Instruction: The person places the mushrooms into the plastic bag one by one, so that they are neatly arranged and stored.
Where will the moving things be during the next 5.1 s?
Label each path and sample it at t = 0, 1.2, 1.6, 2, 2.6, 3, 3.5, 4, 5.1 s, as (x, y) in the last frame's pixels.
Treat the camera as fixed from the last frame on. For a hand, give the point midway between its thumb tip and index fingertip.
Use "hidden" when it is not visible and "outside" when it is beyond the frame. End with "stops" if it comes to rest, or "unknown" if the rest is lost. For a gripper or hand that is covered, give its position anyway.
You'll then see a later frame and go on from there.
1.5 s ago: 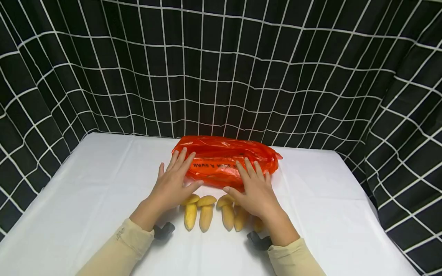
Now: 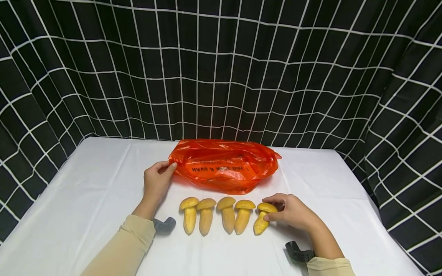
yellow mushroom: (263, 218) (266, 217) (264, 215) (263, 208) (248, 173) (248, 164) (247, 167) (249, 170) (249, 172)
right hand: (269, 202) (270, 200) (267, 197) (266, 191) (256, 159) (258, 152) (256, 156) (257, 161) (255, 167)

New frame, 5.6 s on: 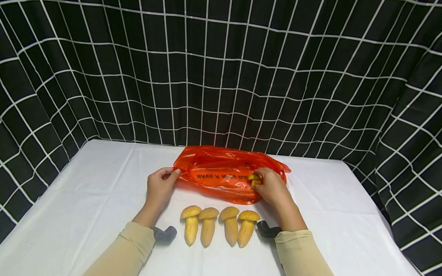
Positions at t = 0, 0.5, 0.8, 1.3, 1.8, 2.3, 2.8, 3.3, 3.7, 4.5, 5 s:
right hand: (261, 174) (262, 175) (262, 175) (260, 176) (261, 176) (261, 176) (257, 203) (254, 211) stops

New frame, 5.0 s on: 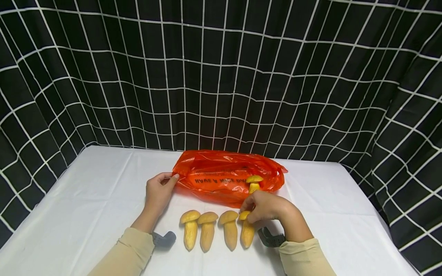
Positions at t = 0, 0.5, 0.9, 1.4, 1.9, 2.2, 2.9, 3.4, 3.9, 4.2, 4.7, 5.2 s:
yellow mushroom: (247, 228) (247, 227) (246, 219) (251, 212) (249, 211) (248, 207) (251, 177) (248, 178) (245, 179) stops
right hand: (252, 212) (252, 210) (251, 202) (252, 197) (254, 195) (252, 191) (258, 167) (255, 169) (250, 173) (251, 171) (250, 168) (248, 171)

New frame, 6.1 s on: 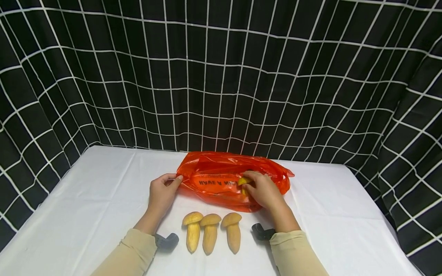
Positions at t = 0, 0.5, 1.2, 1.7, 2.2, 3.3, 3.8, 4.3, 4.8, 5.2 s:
right hand: (249, 176) (249, 177) (252, 178) (252, 178) (252, 175) (239, 206) (237, 214) stops

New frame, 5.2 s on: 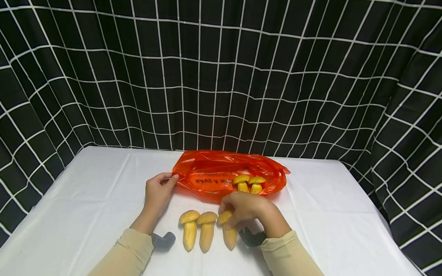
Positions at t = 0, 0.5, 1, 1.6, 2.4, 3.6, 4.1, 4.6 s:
tan-yellow mushroom: (229, 229) (230, 226) (229, 207) (234, 175) (230, 179) (227, 183) stops
right hand: (234, 214) (236, 211) (234, 191) (245, 163) (239, 171) (237, 175) stops

